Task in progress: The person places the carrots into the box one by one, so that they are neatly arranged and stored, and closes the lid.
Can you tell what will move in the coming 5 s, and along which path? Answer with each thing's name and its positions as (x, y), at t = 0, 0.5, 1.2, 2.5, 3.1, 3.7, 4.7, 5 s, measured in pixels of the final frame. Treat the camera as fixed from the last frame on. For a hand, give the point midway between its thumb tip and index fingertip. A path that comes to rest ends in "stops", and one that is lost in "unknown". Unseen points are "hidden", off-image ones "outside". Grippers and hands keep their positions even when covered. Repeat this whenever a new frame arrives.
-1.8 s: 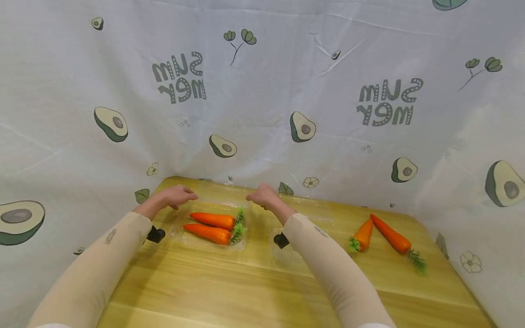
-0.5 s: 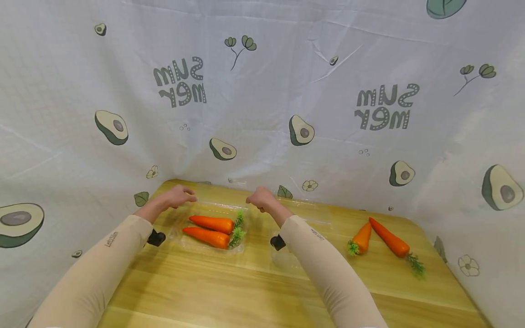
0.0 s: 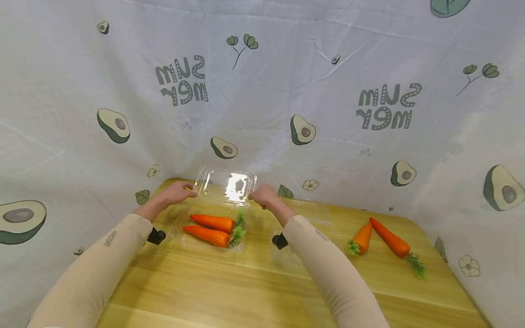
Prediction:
clear plastic clamshell box: (217, 212) (218, 210) (217, 210) (213, 214) (211, 217) (211, 222) stops
left hand: (204, 193) (204, 189) (201, 182) (193, 188) (190, 196) (187, 201) (186, 211) (186, 212)
right hand: (263, 200) (265, 199) (263, 199) (258, 205) (258, 210) (257, 214) (256, 220) (257, 220)

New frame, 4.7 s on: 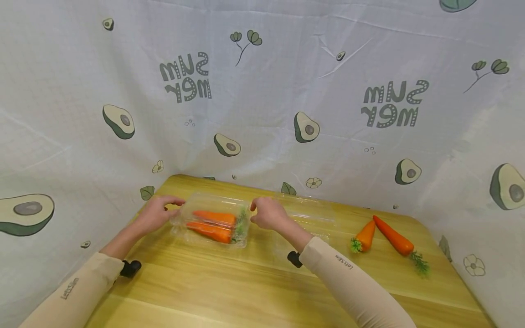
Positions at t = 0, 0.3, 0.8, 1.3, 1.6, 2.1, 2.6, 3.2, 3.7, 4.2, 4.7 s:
left hand: (190, 208) (190, 209) (187, 211) (186, 217) (186, 221) (185, 227) (185, 234) stops
right hand: (259, 218) (260, 218) (260, 222) (259, 236) (256, 241) (251, 243) (249, 248) (250, 249) (247, 249) stops

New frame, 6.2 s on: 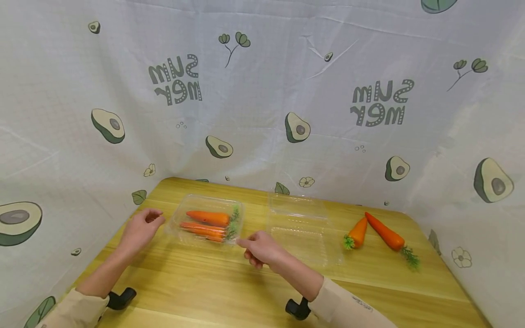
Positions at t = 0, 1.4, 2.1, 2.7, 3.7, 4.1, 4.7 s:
left hand: (171, 217) (247, 230) (279, 246) (280, 240) stops
right hand: (246, 248) (291, 233) (321, 234) (337, 234) (364, 234) (370, 234) (375, 237)

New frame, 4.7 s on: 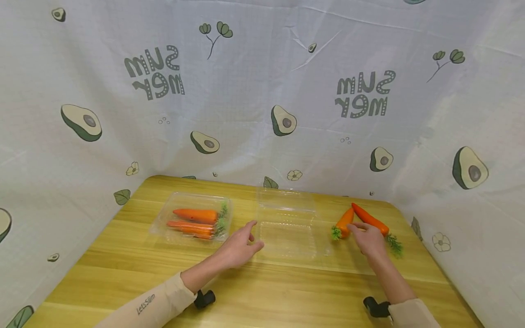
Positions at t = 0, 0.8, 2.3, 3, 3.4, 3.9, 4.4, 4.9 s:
right hand: (361, 227) (361, 225) (360, 230) (354, 235) stops

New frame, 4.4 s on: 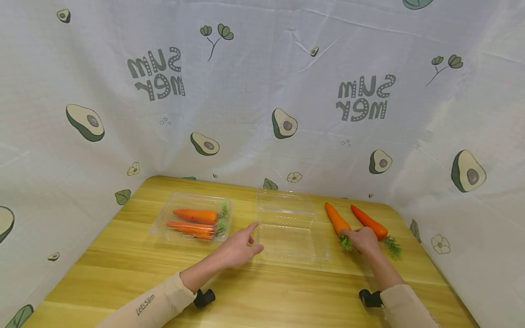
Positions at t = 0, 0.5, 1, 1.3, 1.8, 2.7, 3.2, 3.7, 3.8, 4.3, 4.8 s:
orange carrot with green leaves: (338, 221) (337, 221) (338, 220) (340, 219) (341, 214) (333, 212) (323, 213) (311, 216) (307, 218) (297, 224) (291, 225)
right hand: (357, 239) (355, 240) (358, 238) (362, 232) (365, 229) (358, 224) (349, 222) (335, 223) (332, 224) (322, 229) (315, 228)

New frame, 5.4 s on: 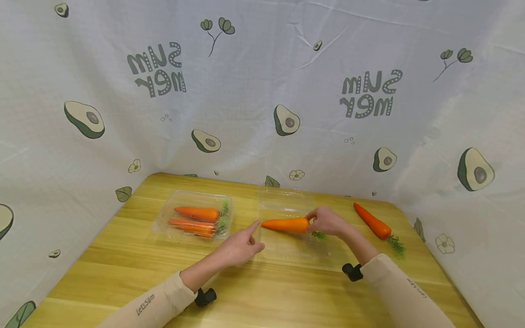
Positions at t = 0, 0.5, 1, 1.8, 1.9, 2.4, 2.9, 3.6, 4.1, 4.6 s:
right hand: (315, 229) (316, 230) (318, 229) (317, 226) (319, 224) (334, 218) (346, 215) (370, 217) (381, 218) (390, 222)

